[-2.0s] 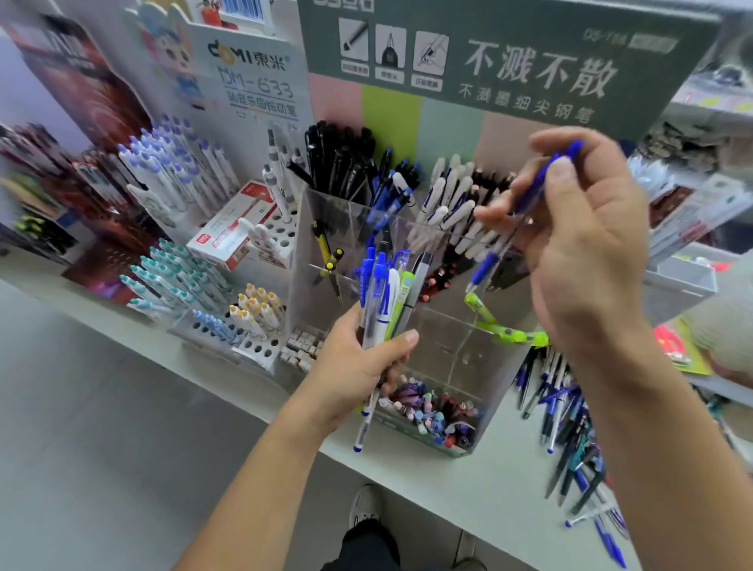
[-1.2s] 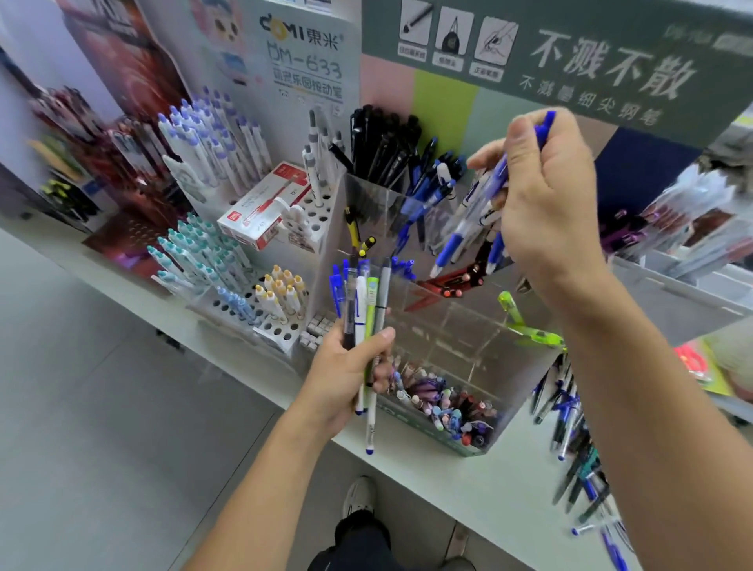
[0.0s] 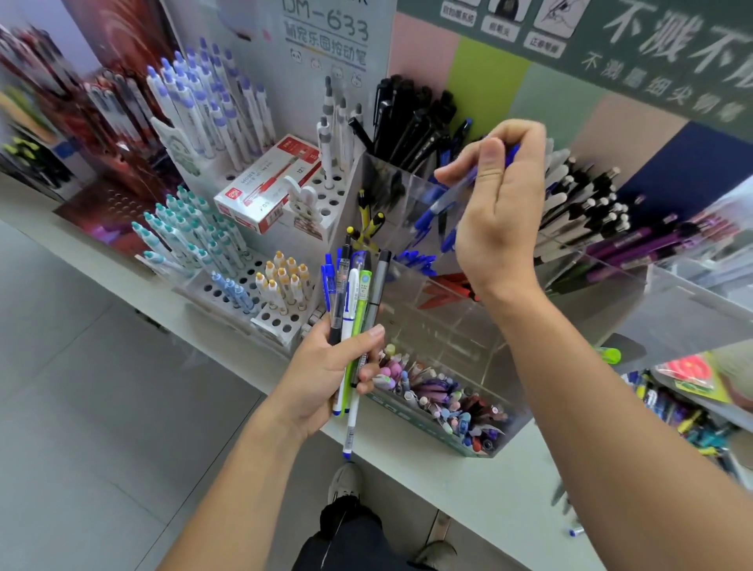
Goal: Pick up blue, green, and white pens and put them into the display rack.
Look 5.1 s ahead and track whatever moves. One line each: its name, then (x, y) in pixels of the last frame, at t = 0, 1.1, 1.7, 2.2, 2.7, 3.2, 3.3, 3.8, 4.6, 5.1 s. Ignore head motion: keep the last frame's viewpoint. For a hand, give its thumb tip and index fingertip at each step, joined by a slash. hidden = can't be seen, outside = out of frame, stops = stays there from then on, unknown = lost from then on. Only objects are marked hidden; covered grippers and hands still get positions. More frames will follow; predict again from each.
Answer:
bundle of blue, white and green pens: (352, 324) (346, 323) (353, 332) (421, 347) (493, 359) (469, 347) (467, 344) (456, 322) (418, 284) (406, 281)
bunch of blue clear-barrel pens: (461, 194) (425, 242) (410, 240) (410, 240) (410, 240) (410, 240) (410, 240) (410, 240) hidden hidden
lime green pen: (358, 330) (354, 329) (360, 334) (424, 363) (515, 356) (597, 332) (595, 331) (583, 324) (565, 313) (565, 313)
white pen with blue markings: (346, 336) (342, 341) (349, 343) (421, 349) (476, 368) (456, 364) (458, 355) (484, 320) (511, 190) (509, 200)
white pen with blue markings: (353, 418) (348, 422) (352, 429) (381, 449) (452, 456) (455, 454) (457, 443) (442, 423) (419, 397) (432, 384)
gray pen with black tip: (374, 300) (370, 302) (378, 308) (462, 340) (538, 369) (511, 344) (505, 338) (497, 322) (451, 269) (418, 253)
blue pen with clear cap: hidden hidden hidden hidden hidden hidden hidden hidden (423, 266) (403, 270)
black clear-barrel pen: hidden hidden hidden hidden hidden (461, 320) (463, 317) (459, 303) (390, 256) (369, 248)
left hand: (386, 333)/(378, 319) (384, 339)/(376, 327) (391, 343)/(381, 327) (459, 383)/(443, 366) (527, 405)/(518, 363) (512, 378)/(501, 340) (511, 371)/(498, 334) (501, 361)/(485, 316) (454, 300)/(453, 283) (435, 271)/(444, 261)
right hand: (500, 140)/(482, 151) (432, 201)/(411, 218) (415, 229)/(412, 206) (453, 319)/(460, 276) (579, 308)/(581, 285) (612, 315)/(620, 305) (601, 302)/(609, 297) (517, 277)/(526, 276) (494, 145)/(497, 136) (537, 126)/(546, 146)

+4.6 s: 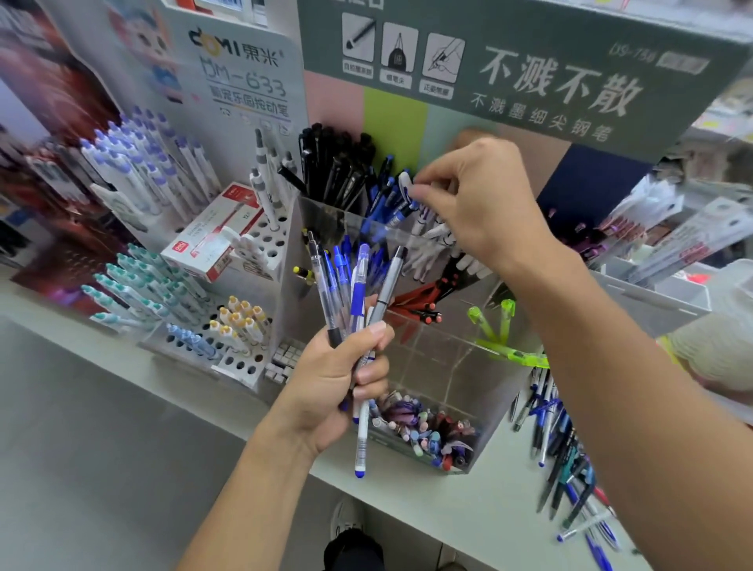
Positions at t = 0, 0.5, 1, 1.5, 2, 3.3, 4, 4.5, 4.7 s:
bundle of blue, white and green pens: (355, 318) (341, 317) (372, 324) (340, 320) (344, 348) (387, 375) (354, 332) (362, 357) (371, 371)
white pen with blue markings: (362, 430) (372, 415) (390, 405) (452, 170) (436, 223) hidden hidden hidden hidden
white pen with blue markings: hidden hidden hidden (350, 335) (363, 345) (475, 359) (431, 226) (438, 231) hidden
gray pen with black tip: (384, 300) (347, 289) (392, 291) (363, 295) (391, 337) (480, 414) stops
pair of blue retractable pens: hidden hidden hidden hidden (341, 313) (393, 353) (369, 303) (396, 350) (393, 357)
blue pen with clear cap: (358, 300) (336, 309) (378, 314) (343, 307) (352, 335) (410, 376) (381, 334) (404, 371) (409, 388)
black clear-barrel pen: (325, 294) (301, 290) (346, 290) (313, 300) (323, 325) (373, 364) (328, 317) (347, 329) (357, 344)
left hand: (389, 329)/(390, 312) (366, 304)/(376, 292) (408, 321)/(419, 308) (364, 316)/(378, 317) (376, 354)/(380, 345) (403, 388)/(419, 392) (374, 344)/(395, 331) (378, 353)/(418, 358) (385, 363)/(427, 374)
right hand: (411, 179)/(414, 170) (441, 161)/(457, 176) (396, 326)/(396, 335) (474, 124)/(468, 137) (399, 274)/(424, 289) (502, 319)/(488, 322) (435, 176)/(445, 198) (410, 308)/(405, 314) (406, 323)/(398, 321)

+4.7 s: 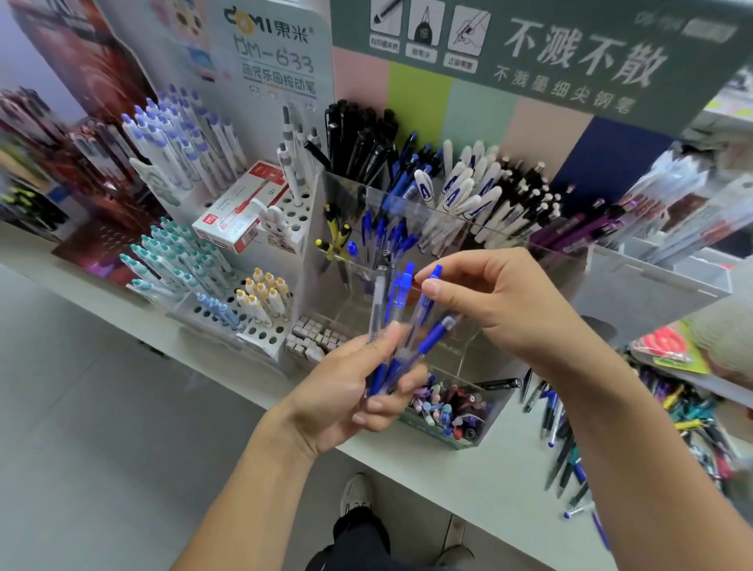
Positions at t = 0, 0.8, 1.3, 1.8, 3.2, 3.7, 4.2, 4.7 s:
bundle of blue, white and green pens: (389, 332) (331, 318) (338, 297) (378, 333) hidden hidden hidden hidden
pair of blue retractable pens: (412, 318) (398, 233) (391, 250) (399, 253) hidden hidden hidden hidden
blue pen with clear cap: (426, 345) (344, 313) (352, 286) (401, 322) (493, 356) stops
black clear-barrel pen: (378, 306) (327, 307) (333, 294) (376, 322) (430, 243) (433, 237) (514, 290) (491, 292)
left hand: (404, 324)/(443, 338) (335, 325)/(363, 330) (343, 307)/(372, 295) (386, 340)/(409, 333) (384, 277)/(390, 263) (372, 251)/(387, 278) (425, 288)/(430, 277) (451, 299)/(443, 246)
right hand: (424, 288)/(417, 287) (412, 206)/(408, 202) (384, 251)/(387, 254) (402, 283)/(405, 296) (477, 218)/(466, 205) (495, 210)/(482, 202) (565, 272)/(567, 272) (516, 273)/(510, 269)

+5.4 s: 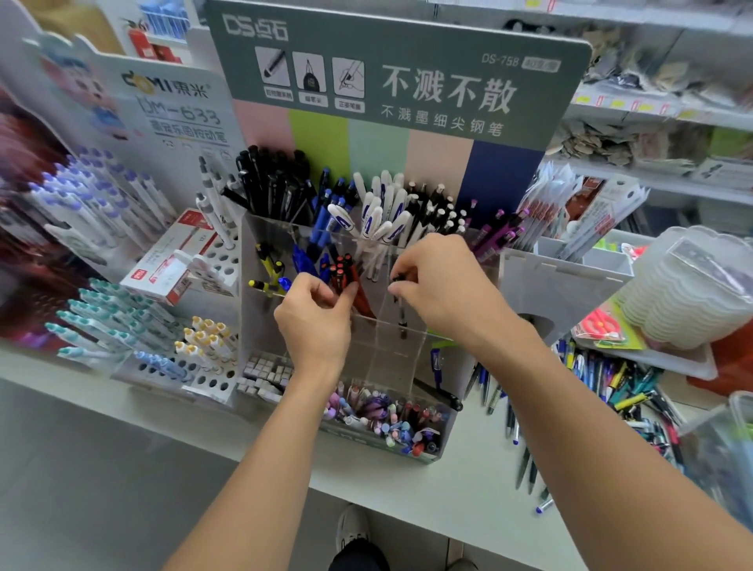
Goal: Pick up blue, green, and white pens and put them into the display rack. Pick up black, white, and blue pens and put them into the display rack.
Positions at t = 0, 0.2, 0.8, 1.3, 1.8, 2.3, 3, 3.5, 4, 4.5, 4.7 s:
black clear-barrel pen: (402, 308) (402, 316) (388, 301) stops
bundle of black, white and blue pens: hidden hidden hidden (521, 356) (503, 360) (497, 396) (499, 408) (495, 415) (479, 412) (471, 423) (475, 418)
left hand: (351, 282)/(332, 302) (341, 298)/(331, 304) (453, 340)/(450, 353) (528, 379)/(482, 347) (463, 421)/(458, 391) (465, 418)/(452, 372) (483, 387)/(459, 362) (523, 395)/(457, 351) (494, 399)/(463, 373) (477, 441)/(445, 395) (481, 437)/(447, 392)
right hand: (389, 280)/(392, 280) (392, 291)/(396, 293) (547, 321)/(553, 346) (581, 465)/(610, 486) (497, 370)/(500, 335) (481, 387)/(484, 353) (529, 410)/(523, 403) (567, 441)/(560, 419) (509, 456)/(524, 461) (485, 371)/(457, 344) (498, 379)/(475, 363)

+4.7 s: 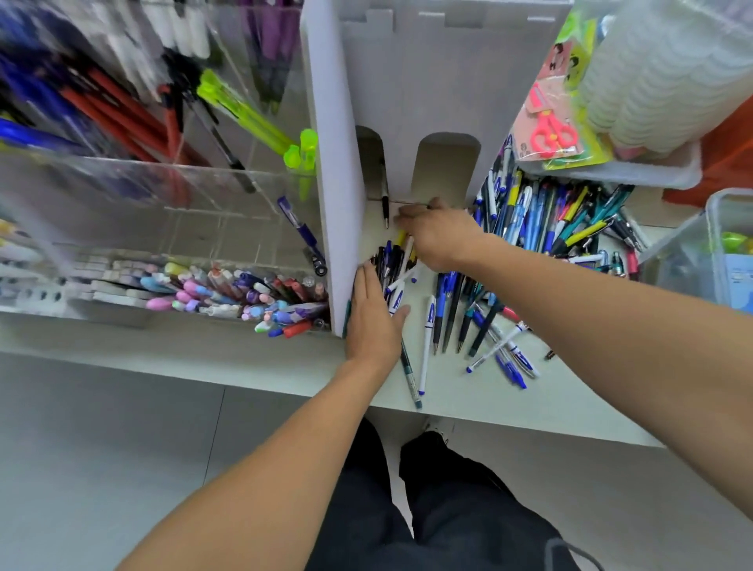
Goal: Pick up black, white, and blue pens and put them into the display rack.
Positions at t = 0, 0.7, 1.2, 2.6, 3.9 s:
bundle of black, white and blue pens: (394, 283) (391, 293) (411, 292) (415, 269) (414, 279)
left hand: (404, 302)/(361, 259) (408, 332)/(372, 289) (413, 346)/(380, 295) (455, 268)/(375, 251) (421, 288)/(418, 286)
right hand: (423, 234)/(399, 221) (397, 241)/(410, 247) (403, 356)/(438, 364) (489, 329)/(488, 341) (459, 316)/(457, 327)

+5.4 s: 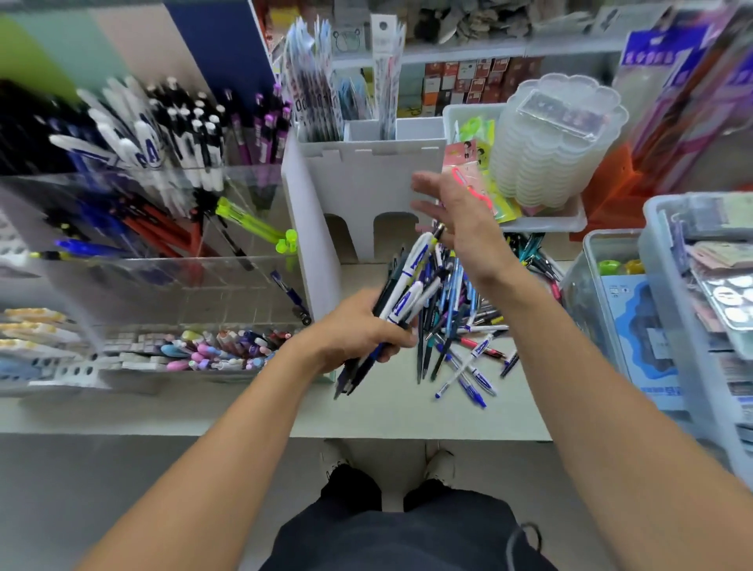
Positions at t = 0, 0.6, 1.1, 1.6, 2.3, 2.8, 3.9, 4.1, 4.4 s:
bundle of black, white and blue pens: (391, 308) (241, 353) (99, 372) (44, 381) (139, 343) (143, 308) (176, 316) (167, 329) (104, 350)
yellow and black pen: hidden (276, 273) (184, 187) (48, 237) stops
white pen with black grip: (420, 304) (294, 329) (134, 327) (54, 323) (190, 269) (167, 144) (178, 159) (178, 159) hidden
blue pen with black grip: hidden hidden hidden (66, 398) (148, 364) (161, 328) (196, 324) (174, 307) (73, 162)
left hand: (411, 343)/(407, 327) (290, 372)/(271, 361) (146, 359)/(145, 349) (60, 340)/(78, 327) (172, 308)/(181, 310) (183, 270)/(181, 269) (200, 286)/(219, 277) (178, 282)/(198, 279) (111, 306)/(135, 300)
right hand: (444, 172)/(409, 183) (271, 282)/(263, 280) (220, 143)/(201, 138) (41, 213)/(36, 214) (191, 210)/(190, 203) (149, 107)/(156, 96) (193, 271)/(193, 277) (186, 243)/(180, 248) (106, 138)/(92, 123)

